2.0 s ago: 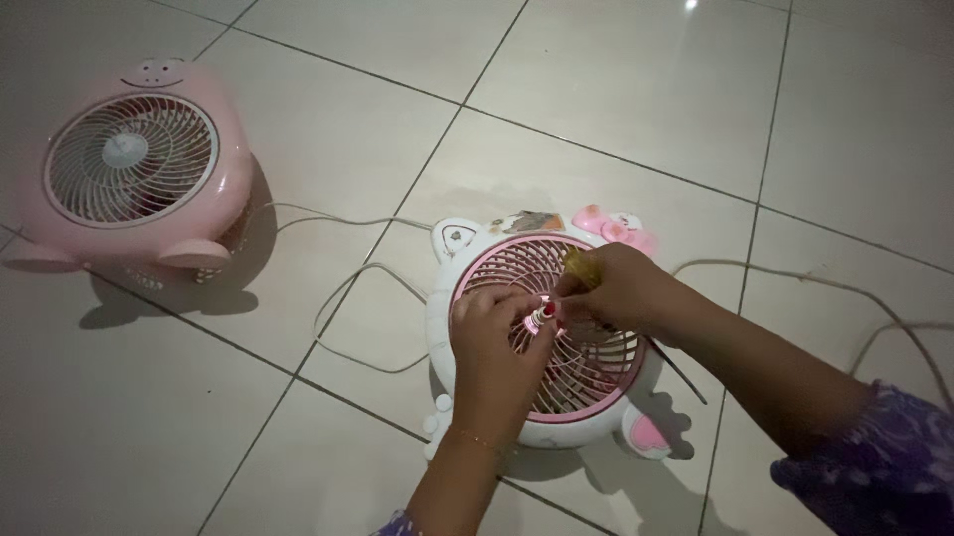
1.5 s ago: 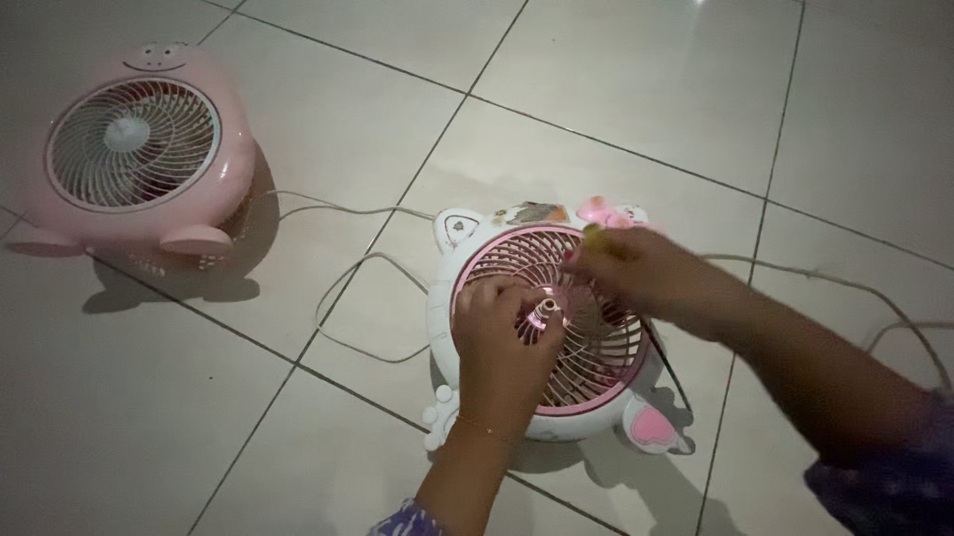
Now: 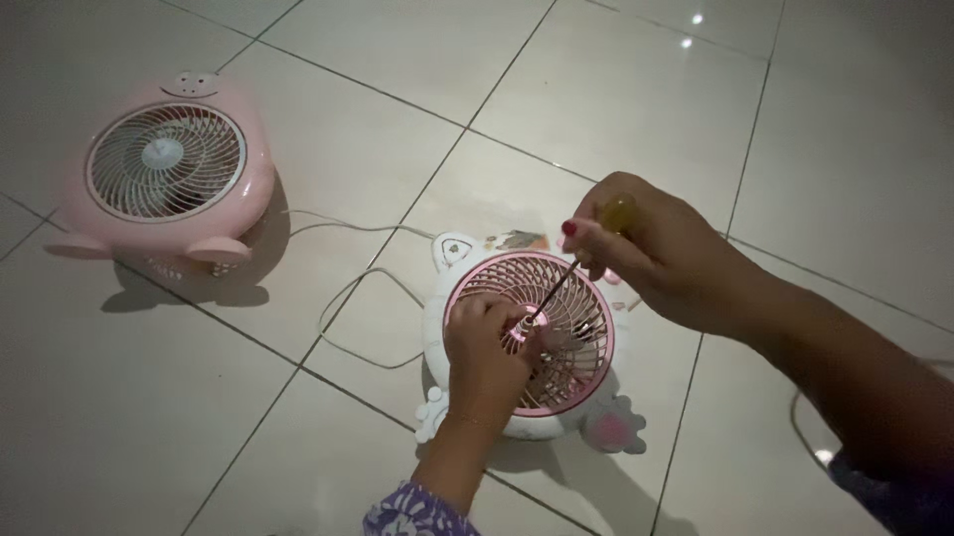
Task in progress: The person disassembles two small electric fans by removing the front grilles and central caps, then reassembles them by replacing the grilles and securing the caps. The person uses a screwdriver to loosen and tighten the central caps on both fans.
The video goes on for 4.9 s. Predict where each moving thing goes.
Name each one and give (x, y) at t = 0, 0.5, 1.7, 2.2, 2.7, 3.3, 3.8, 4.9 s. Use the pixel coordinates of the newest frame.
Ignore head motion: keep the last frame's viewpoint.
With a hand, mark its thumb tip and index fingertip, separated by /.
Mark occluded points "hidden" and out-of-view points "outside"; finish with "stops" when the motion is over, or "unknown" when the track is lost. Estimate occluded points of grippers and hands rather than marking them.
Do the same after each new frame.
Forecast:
yellow-handled screwdriver: (583, 256) (557, 268) (572, 259) (553, 272) (554, 280) (545, 274) (555, 271) (545, 260)
right hand: (572, 226)/(577, 239) (547, 258)/(577, 235) (571, 257)/(585, 238) (541, 262)/(586, 247) (550, 272)/(582, 256) (533, 257)/(552, 252) (507, 231)/(509, 223) (520, 247)/(550, 225)

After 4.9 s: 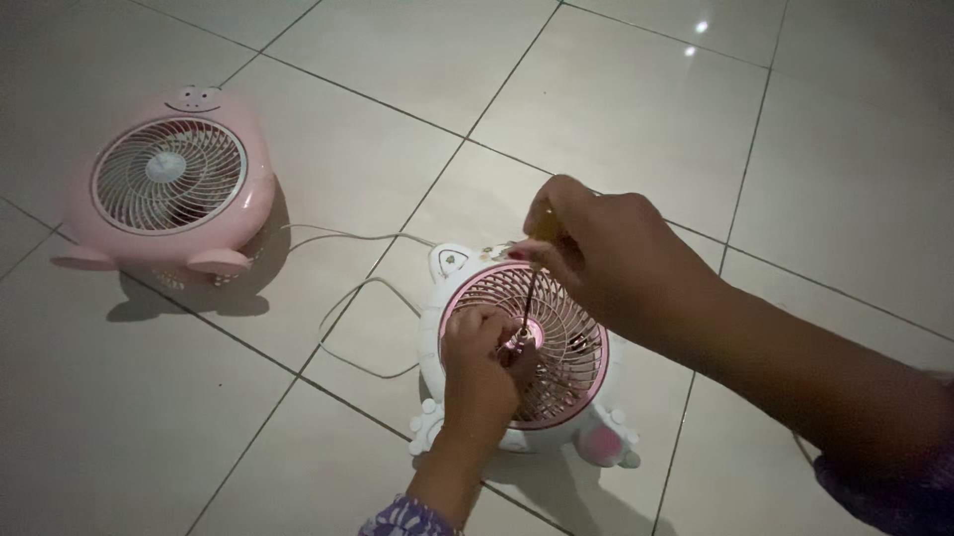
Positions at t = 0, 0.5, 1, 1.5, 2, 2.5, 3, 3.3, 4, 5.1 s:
white and pink cat-shaped fan: (523, 348) (523, 348) (523, 348) (523, 348) (523, 348) (523, 348) (517, 324) (499, 315) (511, 342) (511, 342)
yellow-handled screwdriver: (537, 268) (548, 267) (551, 268) (557, 257) (628, 262) (691, 342) (678, 448) (681, 448) (672, 470) (672, 470)
round pink fan cap: hidden hidden hidden hidden hidden hidden hidden (605, 385) (624, 405) (525, 336)
left hand: (532, 355)/(516, 331) (531, 351)/(514, 329) (531, 352)/(519, 326) (530, 349)/(518, 326) (545, 335)/(528, 300) (713, 392)/(699, 338) (642, 437)/(622, 398) (610, 435)/(574, 414) (636, 407)/(620, 366) (520, 348)/(517, 305)
right hand: (512, 256)/(542, 233) (560, 259)/(519, 216) (559, 256)/(560, 237) (563, 243)/(572, 206) (639, 211)/(629, 192) (694, 303)/(686, 298) (669, 384)/(667, 374) (662, 382)/(662, 364) (633, 397)/(628, 376) (539, 332)/(519, 342)

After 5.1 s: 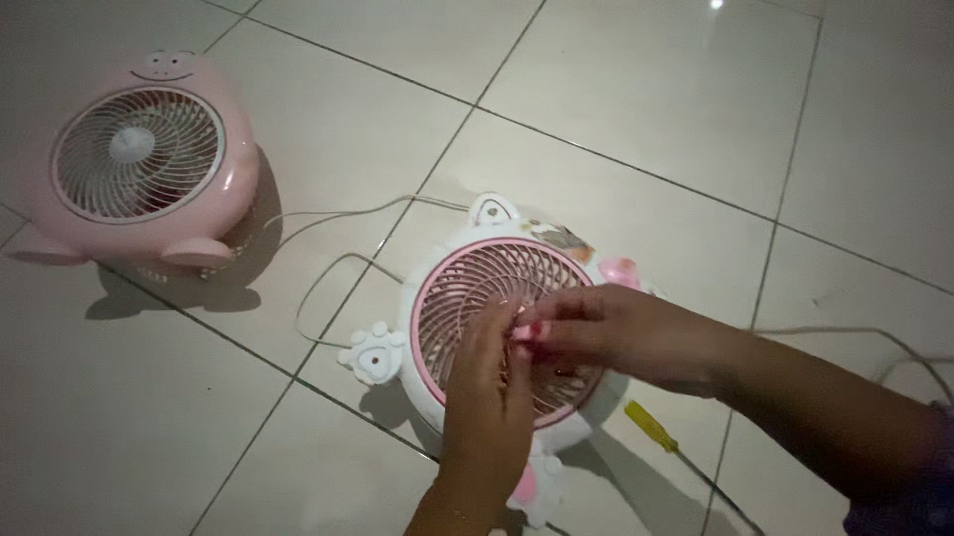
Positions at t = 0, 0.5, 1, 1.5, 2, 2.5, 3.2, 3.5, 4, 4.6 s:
round pink fan cap: (526, 332) (507, 318) stops
left hand: (519, 347)/(515, 299) (526, 358)/(462, 288) (531, 360)/(464, 281) (525, 368)/(464, 273) (531, 359)/(466, 278) (522, 371)/(468, 280) (526, 365)/(464, 276) (521, 366)/(463, 276) (518, 365)/(472, 283) (518, 368)/(484, 298)
right hand: (540, 329)/(520, 338) (509, 341)/(491, 304) (519, 353)/(495, 341) (515, 348)/(526, 314) (526, 332)/(521, 323) (531, 343)/(524, 324) (531, 336)/(533, 328) (508, 344)/(497, 323) (525, 340)/(530, 310) (525, 353)/(519, 330)

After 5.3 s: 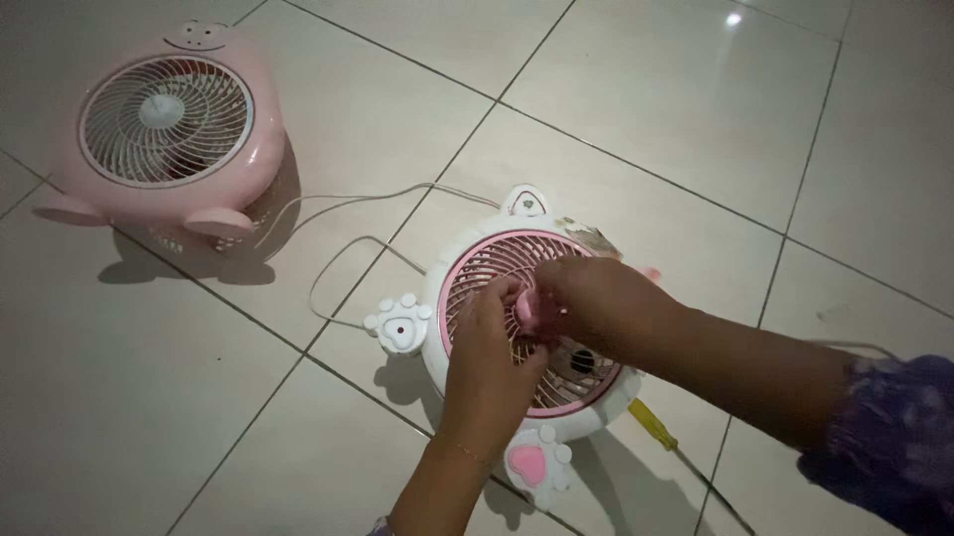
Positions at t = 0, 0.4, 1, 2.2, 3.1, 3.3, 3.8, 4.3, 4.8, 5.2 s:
round pink fan cap: (534, 310) (533, 309) (542, 262) (530, 318) (537, 313) stops
right hand: (542, 330)/(550, 312) (546, 330)/(518, 289) (538, 271)/(537, 264) (548, 361)/(514, 313) (554, 327)/(519, 314) (555, 326)/(528, 317) (537, 314)/(580, 312) (552, 315)/(584, 307) (548, 320)/(527, 299) (554, 330)/(530, 304)

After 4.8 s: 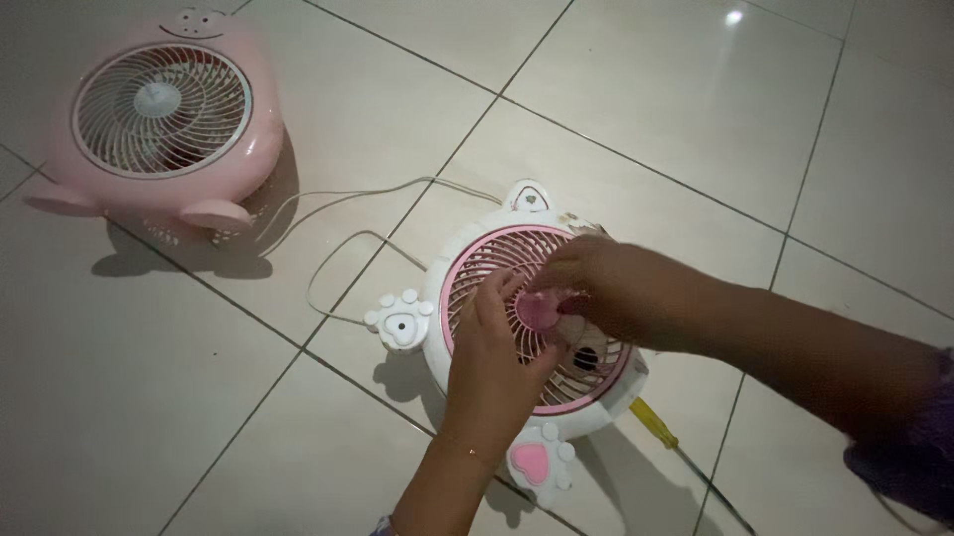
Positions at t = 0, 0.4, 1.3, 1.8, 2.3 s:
left hand: (557, 351)/(507, 270) (553, 357)/(507, 273) (541, 362)/(500, 270) (543, 346)/(497, 268) (528, 335)/(501, 278)
right hand: (550, 317)/(529, 296) (556, 327)/(533, 302) (555, 332)/(528, 310) (551, 324)/(531, 309) (610, 313)/(617, 298)

